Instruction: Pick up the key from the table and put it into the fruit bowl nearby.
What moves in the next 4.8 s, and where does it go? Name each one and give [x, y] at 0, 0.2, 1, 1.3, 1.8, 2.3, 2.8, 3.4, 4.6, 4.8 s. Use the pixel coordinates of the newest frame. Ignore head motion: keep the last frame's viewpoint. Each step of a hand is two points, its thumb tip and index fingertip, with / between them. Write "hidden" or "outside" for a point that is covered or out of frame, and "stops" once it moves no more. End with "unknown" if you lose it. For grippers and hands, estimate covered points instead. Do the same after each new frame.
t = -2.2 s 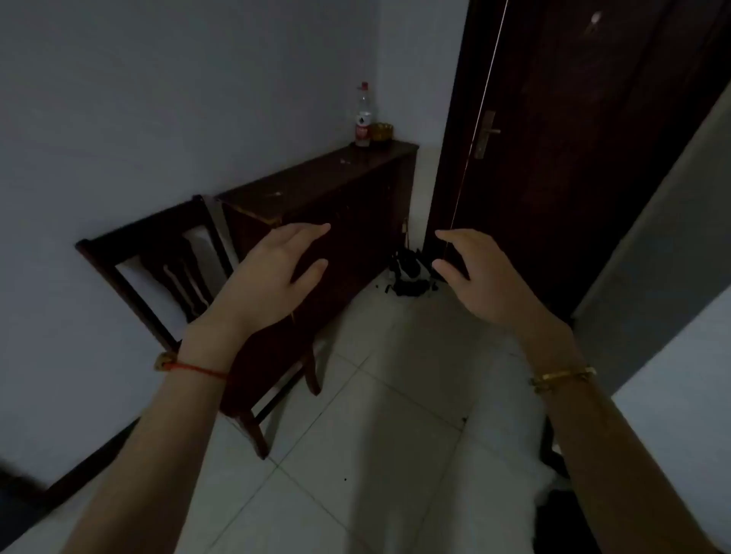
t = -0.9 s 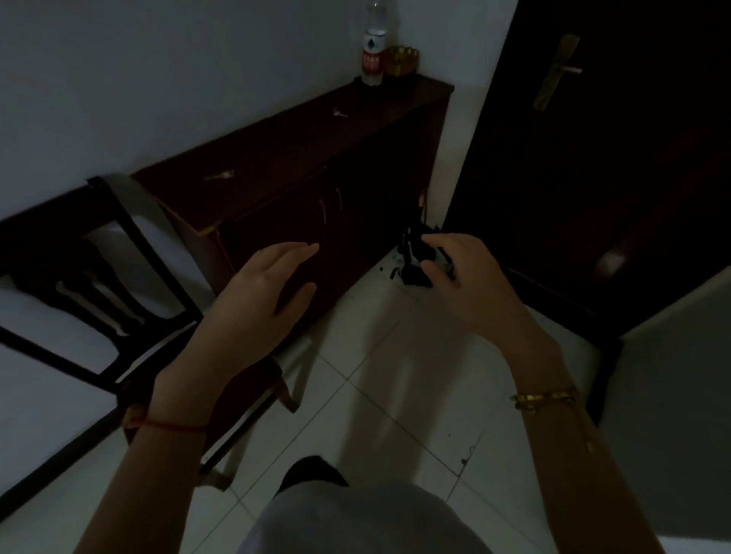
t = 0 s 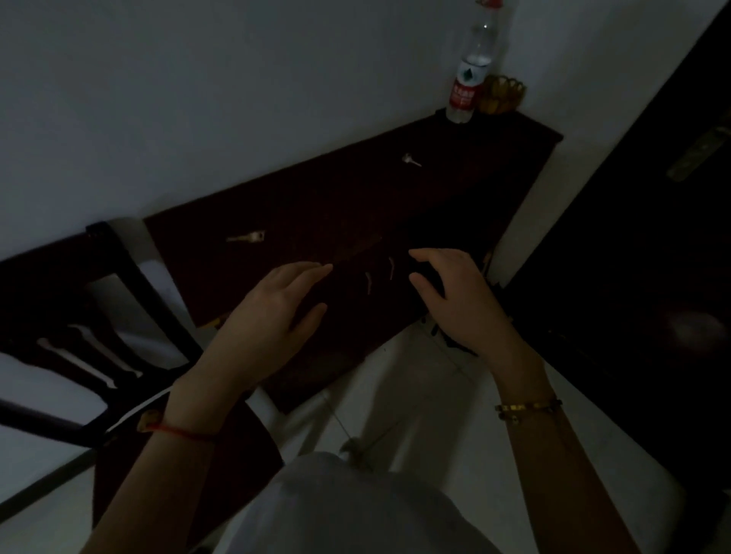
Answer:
brass key with small ring: [249, 238] [249, 238] [249, 238] [249, 238] [249, 238] [248, 233] [254, 205] [296, 194] [523, 182] [540, 177]
left hand: [325, 305]/[331, 261] [312, 261]/[315, 223] [238, 228]/[230, 205] [236, 231]/[232, 210] [238, 237]/[240, 225] [238, 237]/[238, 230] [252, 215]/[255, 209] [291, 203]/[298, 202] [517, 191]/[520, 191] [534, 186]/[537, 186]
right hand: [414, 273]/[413, 251] [389, 236]/[389, 218] [285, 203]/[279, 195] [278, 213]/[269, 205] [269, 232]/[263, 227] [256, 221]/[255, 220] [257, 190]/[259, 190] [298, 179]/[297, 178] [531, 169]/[528, 169] [548, 165]/[545, 166]

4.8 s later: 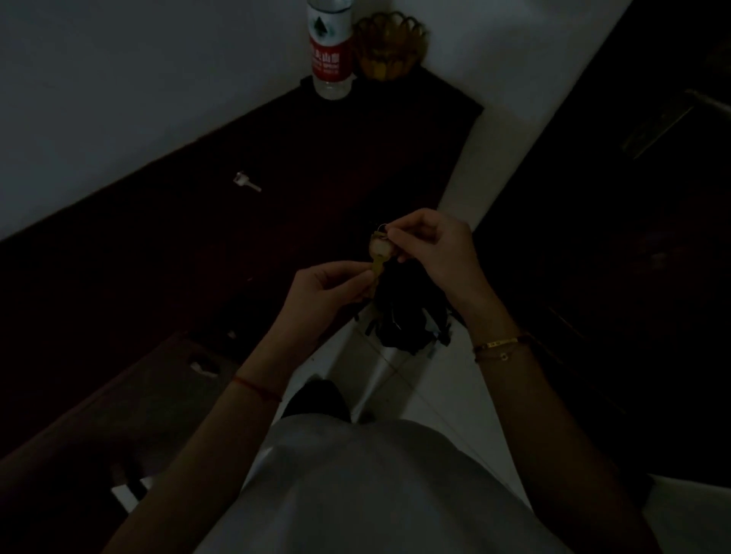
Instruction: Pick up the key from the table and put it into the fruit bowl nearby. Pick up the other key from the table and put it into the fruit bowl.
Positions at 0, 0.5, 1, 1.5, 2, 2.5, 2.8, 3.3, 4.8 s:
brass key with small ring: [379, 255] [413, 157] [410, 78] [408, 23] [387, 25] [383, 50] [381, 51] [381, 51] hidden
left hand: [365, 276]/[376, 269] [402, 175]/[408, 174] [403, 92]/[405, 95] [404, 38]/[402, 35] [382, 30]/[384, 26] [380, 39]/[384, 33] [377, 40]/[378, 30] [368, 45]/[369, 37] [201, 195]/[195, 174]
right hand: [391, 232]/[391, 230] [422, 142]/[421, 140] [416, 63]/[417, 57] [410, 14]/[411, 12] [387, 10]/[386, 14] [385, 38]/[380, 43] [396, 28]/[387, 30] [415, 25]/[410, 23] [272, 154]/[259, 137]

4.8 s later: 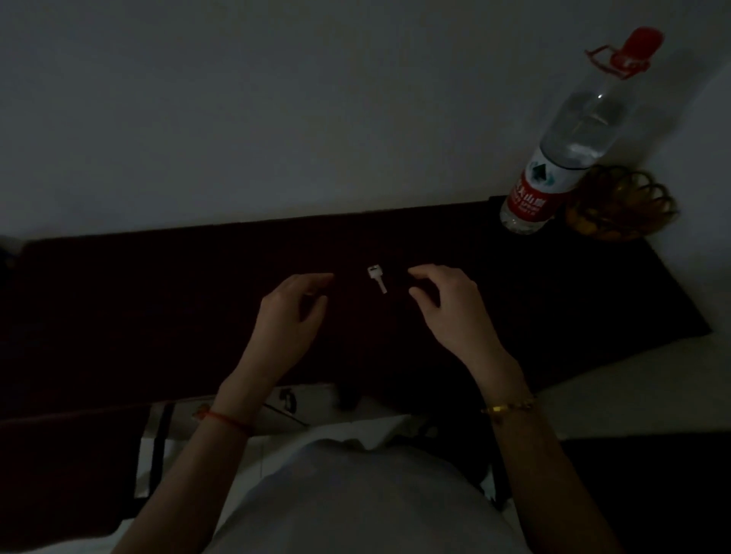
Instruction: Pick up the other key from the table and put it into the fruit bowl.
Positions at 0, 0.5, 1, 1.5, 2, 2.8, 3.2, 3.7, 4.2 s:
silver key: [378, 278] [378, 278] [372, 272] [374, 275] [369, 256] [430, 285] [494, 283] [616, 241] [653, 211]
left hand: [322, 298]/[330, 274] [312, 295]/[323, 273] [328, 286]/[337, 267] [336, 282]/[343, 263] [363, 274]/[368, 271] [420, 301]/[427, 299] [486, 298]/[493, 295] [620, 256]/[626, 249] [663, 222]/[656, 221]
right hand: [412, 288]/[410, 264] [378, 270]/[382, 257] [372, 267]/[373, 257] [375, 256]/[374, 257] [376, 236]/[374, 235] [446, 276]/[445, 271] [512, 270]/[512, 264] [644, 230]/[639, 226] [679, 197]/[675, 197]

